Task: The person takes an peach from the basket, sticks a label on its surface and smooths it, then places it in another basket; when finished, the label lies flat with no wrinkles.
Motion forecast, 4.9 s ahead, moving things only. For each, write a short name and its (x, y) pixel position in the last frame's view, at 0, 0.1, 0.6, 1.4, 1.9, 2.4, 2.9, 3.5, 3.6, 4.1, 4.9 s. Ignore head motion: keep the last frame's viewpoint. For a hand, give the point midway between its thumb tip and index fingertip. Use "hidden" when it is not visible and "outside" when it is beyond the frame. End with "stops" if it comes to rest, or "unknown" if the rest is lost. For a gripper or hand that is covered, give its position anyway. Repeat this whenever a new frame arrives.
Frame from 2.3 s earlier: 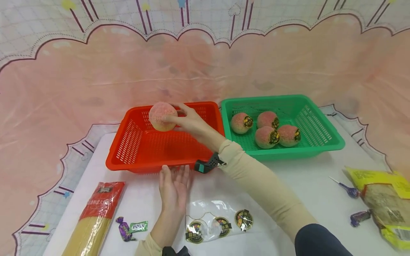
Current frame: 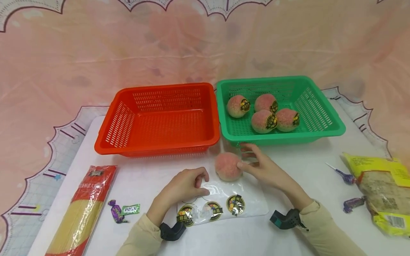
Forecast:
round black and gold sticker label: (236, 205) (236, 205) (238, 207) (239, 178) (238, 172) (233, 174) (228, 171) (228, 174) (228, 174) stops
left hand: (204, 187) (206, 188) (207, 189) (206, 170) (225, 164) (222, 164) (216, 163) (218, 165) (218, 165) (225, 167) (225, 168)
right hand: (235, 155) (237, 156) (232, 207) (231, 184) (230, 173) (232, 173) (238, 168) (229, 164) (228, 163) (228, 166) (224, 168)

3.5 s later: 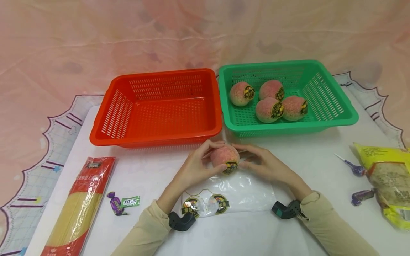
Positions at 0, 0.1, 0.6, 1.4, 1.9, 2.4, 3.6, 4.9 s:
pink peach: (225, 159) (225, 159) (228, 162) (230, 162) (229, 162) (229, 164) (248, 105) (244, 112)
round black and gold sticker label: (231, 167) (230, 168) (229, 169) (230, 171) (229, 171) (231, 172) (255, 108) hidden
left hand: (220, 158) (220, 158) (228, 160) (228, 161) (229, 161) (231, 161) (247, 95) (247, 100)
right hand: (232, 157) (231, 156) (231, 159) (226, 161) (229, 160) (284, 130) (313, 122) (314, 121)

